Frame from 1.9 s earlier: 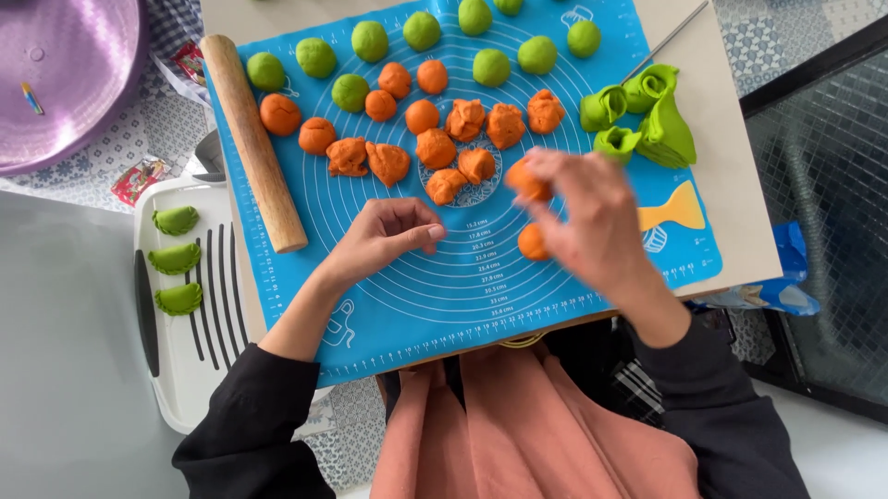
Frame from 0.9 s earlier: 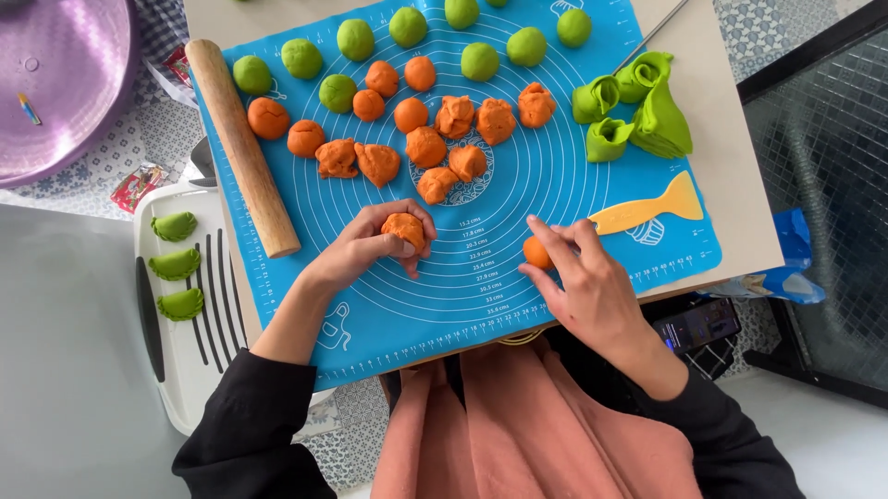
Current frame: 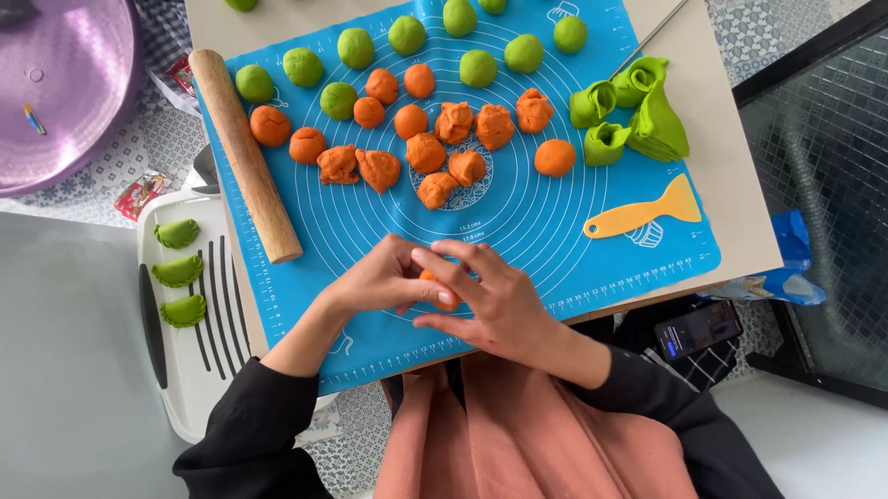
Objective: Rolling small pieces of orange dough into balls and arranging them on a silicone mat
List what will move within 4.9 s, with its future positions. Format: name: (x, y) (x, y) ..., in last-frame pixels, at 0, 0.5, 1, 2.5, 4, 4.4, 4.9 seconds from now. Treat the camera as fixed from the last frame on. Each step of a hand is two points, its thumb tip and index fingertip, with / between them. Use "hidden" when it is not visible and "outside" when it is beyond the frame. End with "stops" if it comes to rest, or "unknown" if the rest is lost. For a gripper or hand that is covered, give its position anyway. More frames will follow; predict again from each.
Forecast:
orange dough lump: (438, 287) (560, 258) (566, 257) (567, 261) (552, 233) hidden hidden
left hand: (455, 300)/(441, 295) (398, 219)/(439, 234) (382, 208)/(428, 227) (399, 223)/(436, 232) (410, 224)/(440, 236) stops
right hand: (416, 320)/(414, 251) (581, 198)/(555, 257) (577, 212)/(557, 264) (569, 224)/(562, 222) (581, 165)/(582, 92) (482, 235)/(475, 165) (510, 285)/(509, 213)

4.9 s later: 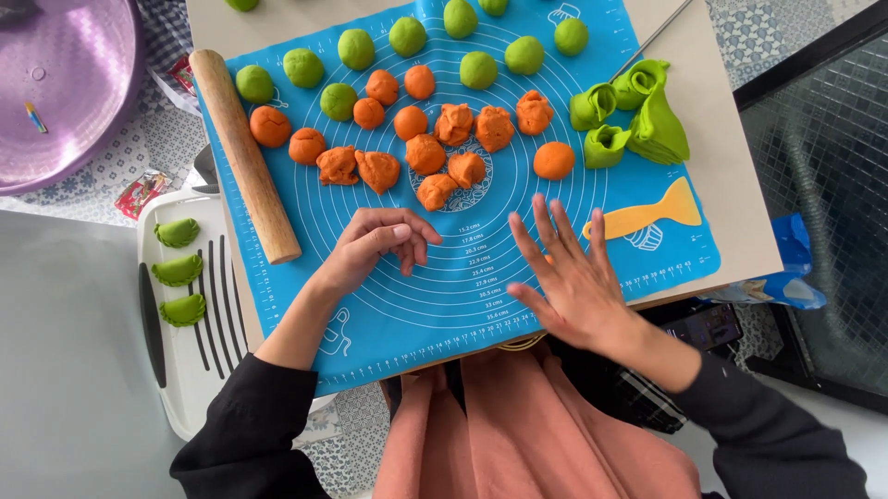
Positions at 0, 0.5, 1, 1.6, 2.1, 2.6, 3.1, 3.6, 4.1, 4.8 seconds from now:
orange dough lump: hidden hidden hidden hidden hidden (513, 284) (503, 245) (499, 222) (532, 286) (494, 214)
right hand: (508, 290)/(509, 217) (473, 231)/(479, 156) (496, 256)/(494, 189) (485, 297)/(495, 218) (483, 214)/(492, 141) (492, 333)/(507, 249) (475, 251)/(485, 178) (465, 222)/(489, 143) (487, 372)/(506, 286) (454, 230)/(487, 143)

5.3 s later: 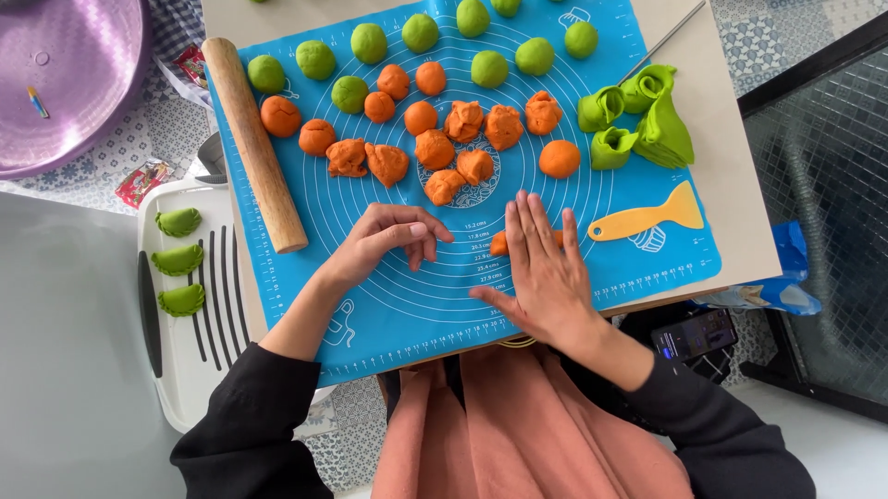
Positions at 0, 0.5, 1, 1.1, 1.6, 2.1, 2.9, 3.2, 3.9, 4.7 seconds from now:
orange dough lump: (527, 243) (530, 256) (506, 230) (507, 246) (527, 237) (531, 263) (538, 253) (566, 271) hidden hidden
right hand: (467, 294)/(507, 206) (486, 329)/(512, 244) (473, 271)/(506, 186) (478, 310)/(509, 217) (486, 299)/(508, 216) (486, 356)/(505, 266) (524, 265)/(532, 240) (582, 274)/(573, 270) (528, 272)/(537, 278) (503, 280)/(522, 221)

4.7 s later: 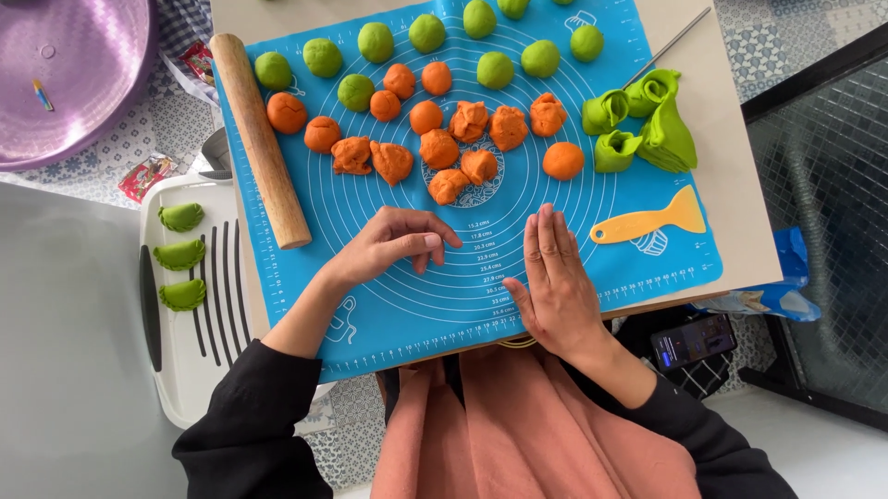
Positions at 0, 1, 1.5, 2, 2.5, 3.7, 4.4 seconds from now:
orange dough lump: hidden hidden hidden hidden hidden (543, 279) (528, 268)
right hand: (505, 279)/(525, 221) (482, 250)/(501, 180) (493, 246)/(511, 175) (497, 302)/(509, 232) (490, 249)/(499, 181) (545, 290)/(534, 273) (514, 291)/(517, 269)

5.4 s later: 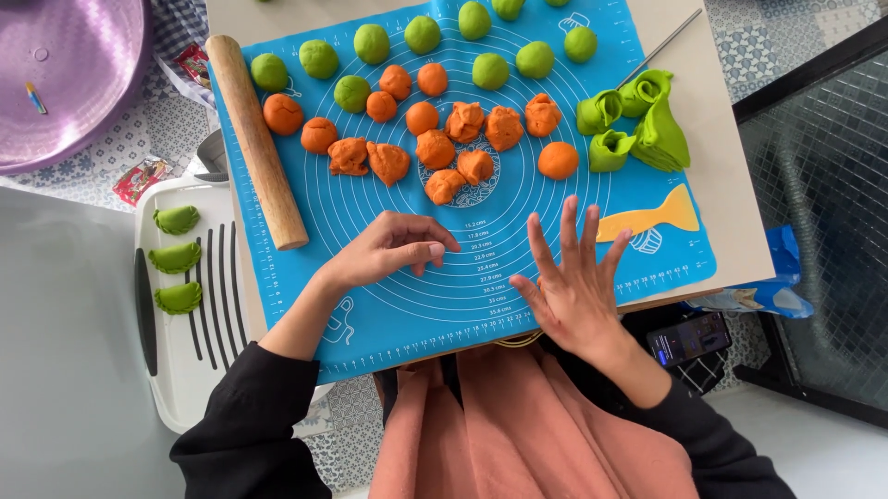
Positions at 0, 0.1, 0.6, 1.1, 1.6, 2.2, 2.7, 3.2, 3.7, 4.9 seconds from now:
orange dough lump: hidden hidden hidden hidden (539, 261) hidden hidden hidden hidden (545, 282)
right hand: (513, 279)/(525, 217) (514, 259)/(530, 195) (502, 253)/(522, 187) (560, 277)/(552, 280) (522, 262)/(524, 254) (512, 268)/(520, 263) (551, 252)/(543, 284) (517, 260)/(530, 209) (501, 311)/(521, 245) (518, 281)/(542, 270)

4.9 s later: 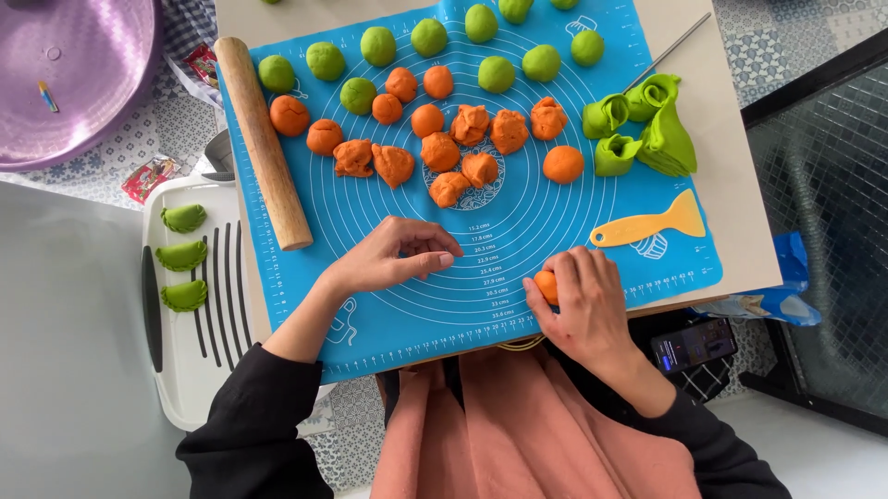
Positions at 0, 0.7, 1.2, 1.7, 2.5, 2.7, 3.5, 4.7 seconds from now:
orange dough lump: (549, 287) (556, 301) (576, 269) (595, 255) (591, 279) (613, 281) (596, 236) hidden
right hand: (523, 285)/(547, 274) (528, 273)/(537, 309) (593, 223)/(563, 228) (611, 209)/(591, 227) (606, 240)/(573, 255) (618, 229)/(598, 284) (620, 214)/(577, 207) (494, 225)/(512, 163)

